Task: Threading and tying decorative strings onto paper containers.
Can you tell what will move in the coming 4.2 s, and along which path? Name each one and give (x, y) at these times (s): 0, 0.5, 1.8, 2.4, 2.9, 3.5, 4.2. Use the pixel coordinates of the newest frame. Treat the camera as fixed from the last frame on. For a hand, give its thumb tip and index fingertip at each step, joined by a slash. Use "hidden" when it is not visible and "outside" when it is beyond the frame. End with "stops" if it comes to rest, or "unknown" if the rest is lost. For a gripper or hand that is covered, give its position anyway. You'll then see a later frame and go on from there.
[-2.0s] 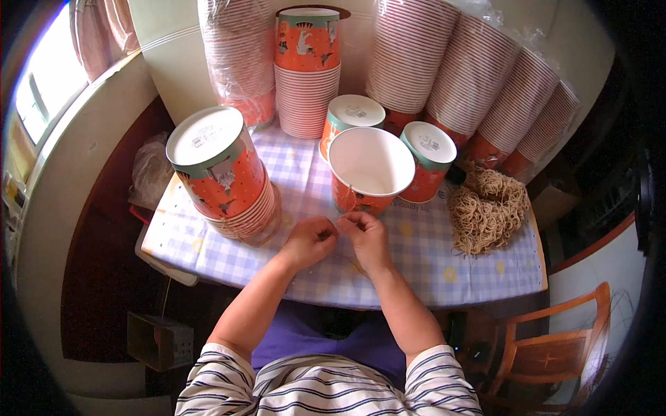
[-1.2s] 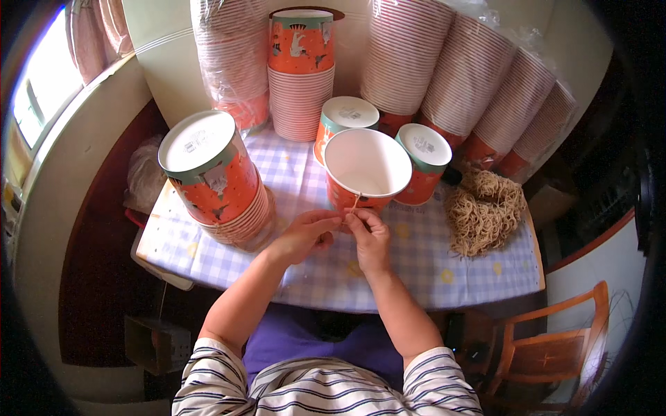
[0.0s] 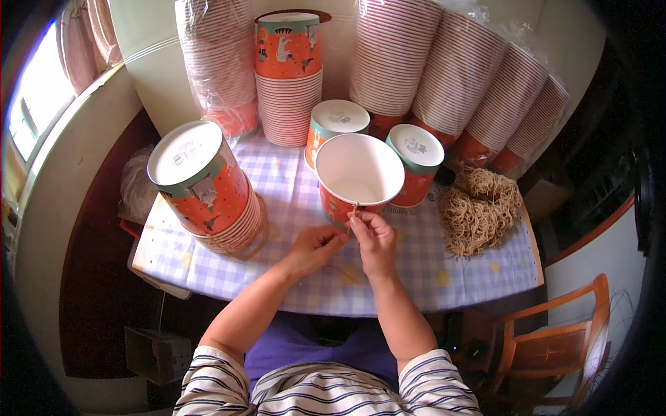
left hand: (342, 237)/(345, 237) (343, 245)/(343, 242) (347, 256)/(346, 251) (345, 255)/(344, 250) (337, 254)/(336, 252) (324, 227)/(324, 221) (346, 210)/(336, 212)

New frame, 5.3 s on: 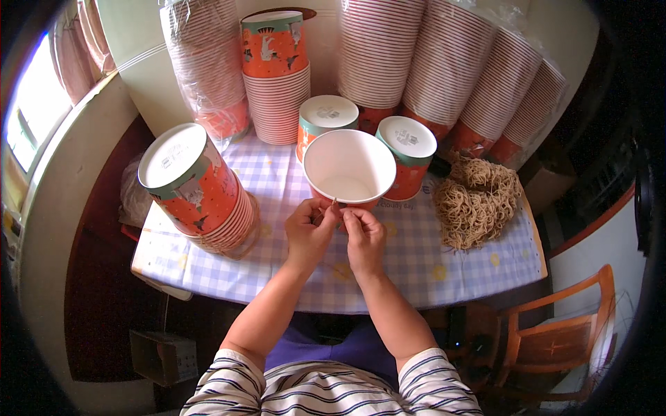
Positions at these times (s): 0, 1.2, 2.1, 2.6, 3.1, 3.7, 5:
open orange paper bucket with white interior: (349, 173) (346, 172) (345, 173) (339, 174) (340, 174) (356, 177) (361, 187)
piece of tan twine: (335, 206) (337, 209) (340, 215) (342, 218) (343, 219) (361, 223) (340, 253)
left hand: (334, 203)/(331, 206) (331, 223)/(332, 219) (337, 234)/(337, 229) (339, 236)/(339, 232) (340, 238)/(341, 232) (340, 238)/(342, 240) (295, 229)/(305, 241)
right hand: (348, 211)/(341, 211) (343, 211)/(336, 209) (343, 208)/(336, 206) (345, 209)/(343, 207) (346, 207)/(344, 202) (393, 199)/(391, 218) (358, 253)/(364, 252)

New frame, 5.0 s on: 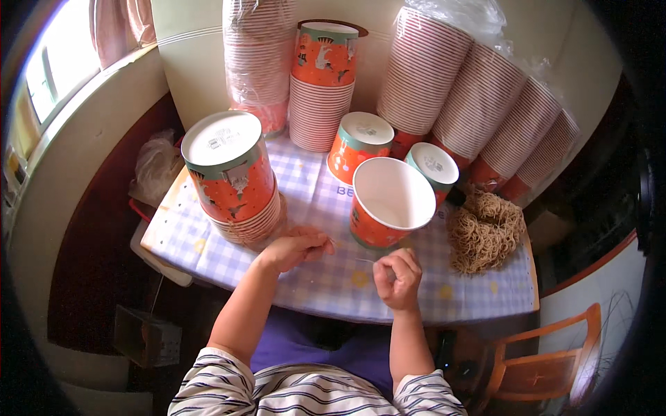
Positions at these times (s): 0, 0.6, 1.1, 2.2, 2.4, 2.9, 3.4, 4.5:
piece of tan twine: (362, 260) (347, 253) (335, 247) (334, 251) (333, 251) (335, 250) (334, 248) (329, 248)
left hand: (322, 232)/(329, 245) (332, 255)/(338, 270) (324, 238)/(334, 254) (328, 249)/(330, 257) (328, 248)/(331, 255) (330, 249)/(332, 253) (328, 249)/(328, 252) (326, 249)/(327, 250)
right hand: (380, 261)/(385, 262) (323, 268)/(321, 242) (342, 246)/(344, 244) (335, 256)/(336, 248) (338, 253)/(340, 250) (340, 252)/(342, 247) (338, 250)/(340, 247) (334, 252)/(337, 247)

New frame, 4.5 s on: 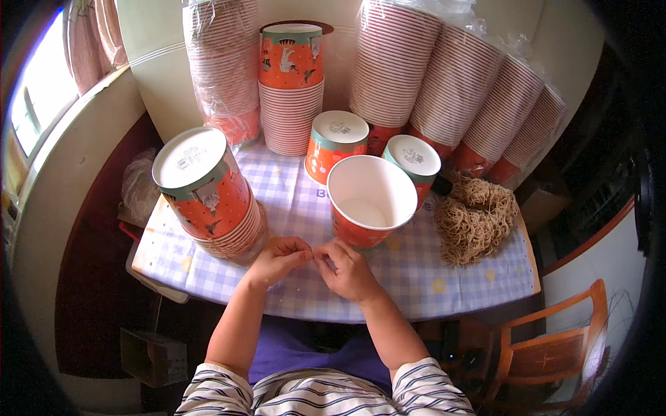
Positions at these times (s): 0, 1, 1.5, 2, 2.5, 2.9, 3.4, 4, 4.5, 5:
open orange paper bucket with white interior: (370, 201) (366, 200) (347, 210) (337, 217) (338, 223) (337, 226) (340, 230) (343, 236) (346, 240) (348, 241)
piece of tan twine: (313, 254) (357, 268) (386, 277) (371, 198) (374, 203) (373, 203) (375, 203) (379, 204) (326, 202) (319, 199)
left hand: (311, 255)/(312, 256) (333, 173)/(330, 171) (312, 177)/(312, 174) (303, 184)/(305, 183) (311, 185)/(305, 187) (309, 199)/(302, 188) (306, 198)/(298, 196) (285, 184)/(285, 196) (298, 205)/(304, 198) (305, 206)/(312, 199)
right hand: (318, 258)/(321, 252) (312, 270)/(316, 264) (385, 280)/(392, 274) (373, 199)/(374, 199) (378, 202)/(378, 201) (376, 203)/(376, 201) (377, 204)/(375, 203) (382, 202)/(381, 203) (331, 203)/(334, 200) (326, 204)/(328, 205)

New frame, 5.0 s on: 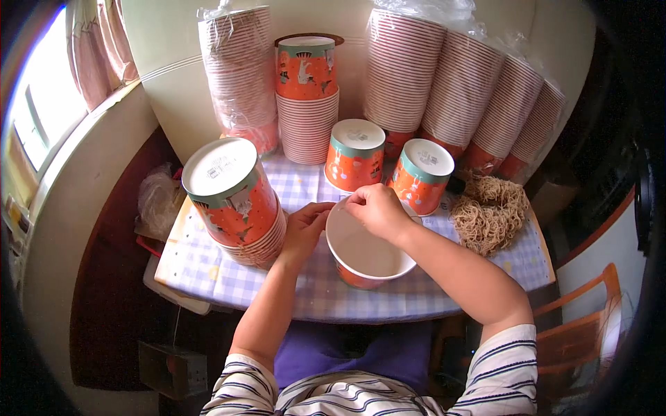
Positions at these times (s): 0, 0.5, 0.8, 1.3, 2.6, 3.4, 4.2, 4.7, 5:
open orange paper bucket with white interior: (373, 241) (371, 242) (370, 241) (371, 242) (378, 203) (380, 205) (373, 204) stops
piece of tan twine: (342, 203) (339, 204) (337, 205) (334, 207) (356, 236) (351, 225) (347, 233) stops
left hand: (329, 211)/(334, 204) (329, 211)/(335, 206) (329, 210)/(335, 205) (329, 209)/(332, 211) (339, 243)/(344, 246) (355, 236)/(355, 229) (337, 243)/(337, 237) (345, 249)/(340, 242) (345, 244)/(339, 239)
right hand: (349, 207)/(351, 208) (346, 206)/(348, 208) (344, 208)/(346, 209) (336, 212)/(344, 215) (381, 219)/(376, 210) (358, 228)/(350, 220) (362, 239)/(360, 230) (363, 254)/(366, 250) (362, 251)/(364, 245)

